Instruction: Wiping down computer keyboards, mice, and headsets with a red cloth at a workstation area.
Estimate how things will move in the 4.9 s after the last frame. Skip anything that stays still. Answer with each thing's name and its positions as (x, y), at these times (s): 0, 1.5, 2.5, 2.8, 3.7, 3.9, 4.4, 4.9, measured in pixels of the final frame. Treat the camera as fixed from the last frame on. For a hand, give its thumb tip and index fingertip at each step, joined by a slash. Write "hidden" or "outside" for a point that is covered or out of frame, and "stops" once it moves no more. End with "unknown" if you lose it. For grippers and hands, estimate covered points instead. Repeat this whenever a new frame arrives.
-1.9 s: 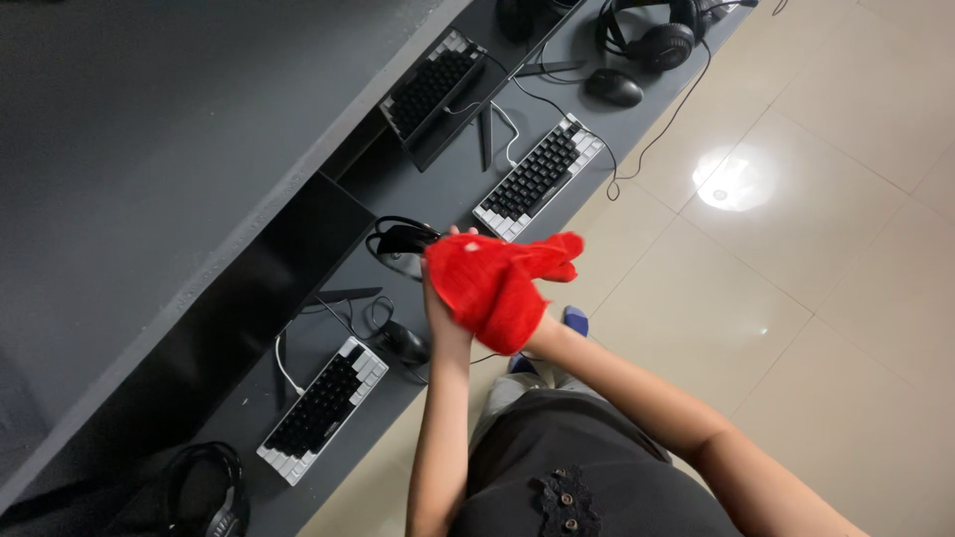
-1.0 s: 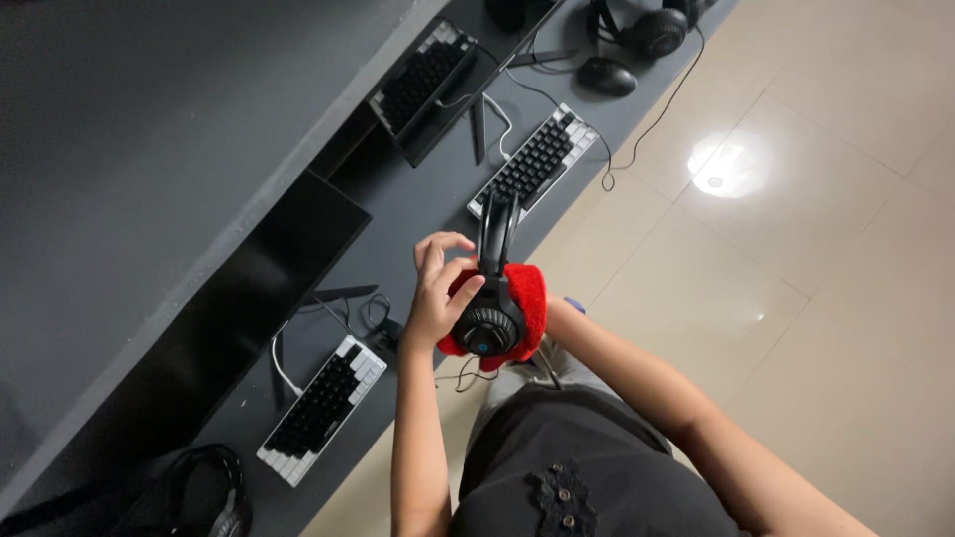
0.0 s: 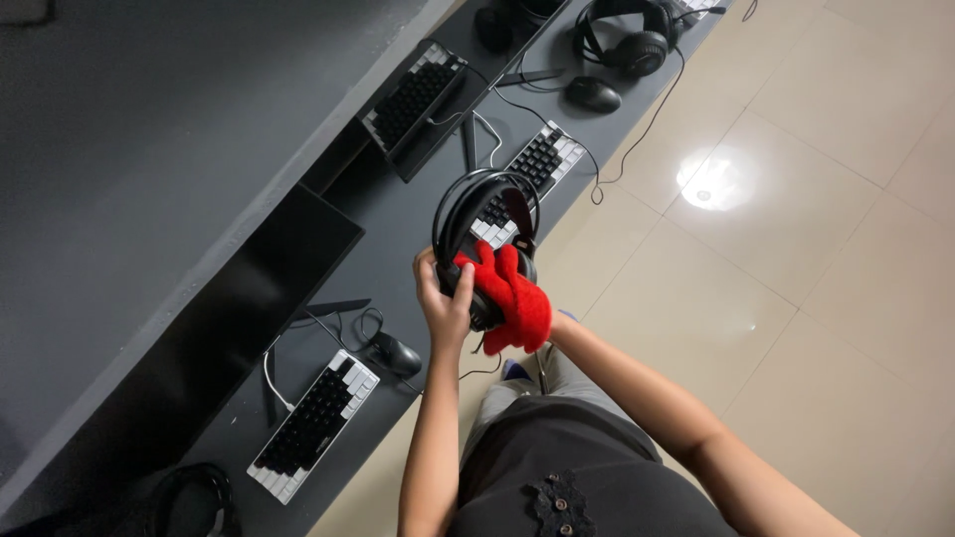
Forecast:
red cloth: (512, 303) (542, 282) (494, 334) (489, 336) (477, 336) (510, 308) (570, 277) (582, 260)
black headset: (485, 246) (420, 273) (484, 275) (477, 252) (479, 264) (466, 276) (504, 288) (514, 288)
left hand: (470, 268)/(452, 249) (397, 309)/(403, 296) (447, 300)/(437, 288) (434, 274)/(428, 264) (425, 287)/(436, 276) (461, 298)/(441, 280) (509, 327)/(489, 313) (519, 299)/(504, 285)
right hand: (489, 335)/(463, 259) (510, 290)/(509, 268) (472, 340)/(461, 310) (466, 330)/(451, 279) (438, 348)/(427, 281) (458, 337)/(450, 282) (527, 286)/(535, 253) (521, 316)/(517, 301)

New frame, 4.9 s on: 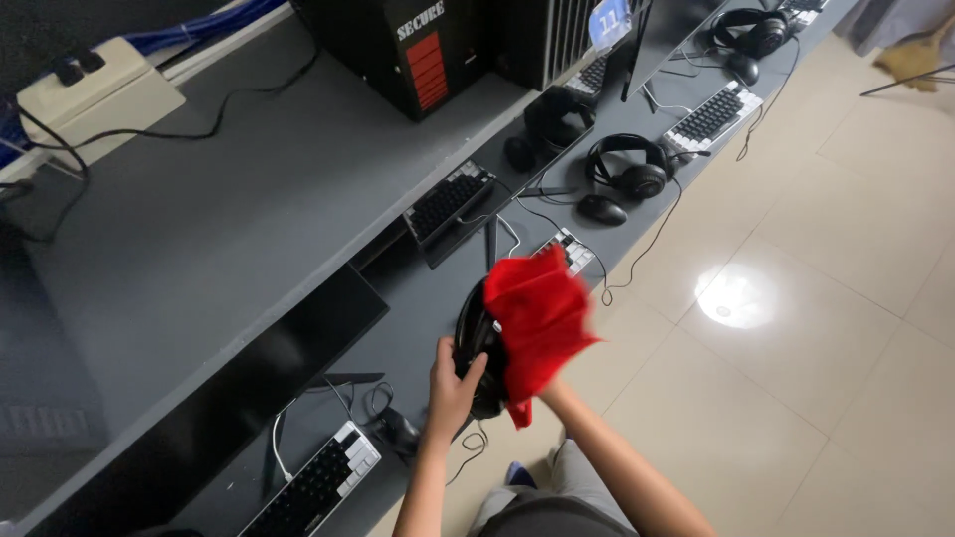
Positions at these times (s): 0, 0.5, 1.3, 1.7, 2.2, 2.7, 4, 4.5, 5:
red cloth: (539, 321) (509, 352) (513, 363) (495, 382) (507, 377) (511, 372) (521, 367) (522, 382) (505, 340)
black headset: (479, 346) (498, 370) (491, 377) (478, 387) (462, 382) (427, 362) (342, 395) stops
black and white keyboard: (561, 257) (561, 257) (561, 257) (561, 257) (561, 257) (561, 257) (561, 257) (439, 340) (482, 322)
left hand: (483, 356)/(471, 343) (489, 371)/(476, 336) (497, 392)/(485, 377) (482, 411)/(467, 373) (475, 395)/(461, 374) (414, 367)/(405, 367) (434, 361)/(396, 335) (423, 400)/(385, 350) (458, 358)/(406, 319)
right hand: (483, 369)/(480, 357) (488, 384)/(477, 365) (486, 380)/(479, 354) (489, 393)/(479, 366) (471, 375)/(460, 355) (485, 362)/(477, 351) (490, 374)/(484, 371) (496, 410)/(496, 385) (486, 351)/(495, 333)

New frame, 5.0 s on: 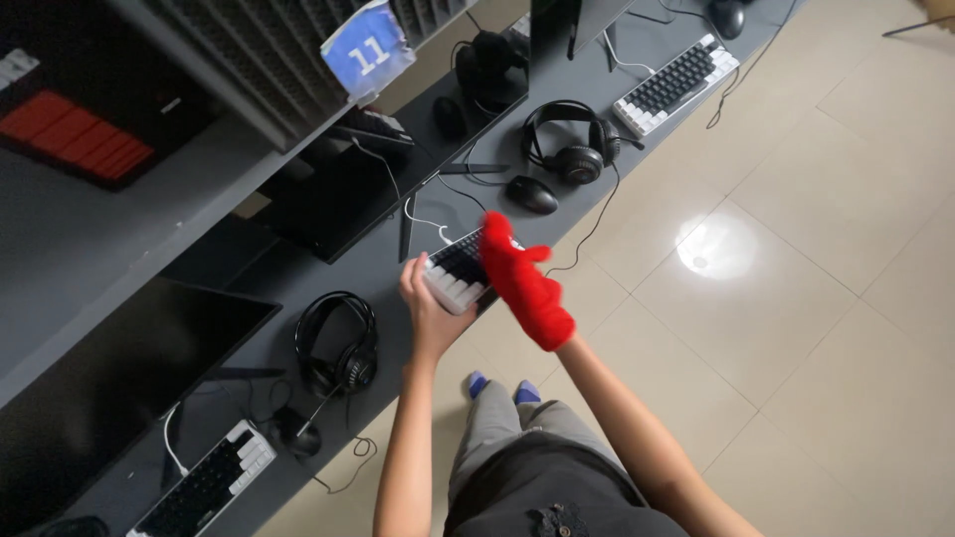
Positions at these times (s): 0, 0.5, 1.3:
red cloth: (522, 282) (490, 266) (391, 322)
black and white keyboard: (464, 270) (454, 277) (196, 304)
left hand: (471, 298)/(419, 256) (481, 316)/(443, 259) (371, 365)/(315, 292)
right hand: (502, 292)/(512, 274) (444, 238)/(445, 241) (357, 304)/(352, 299)

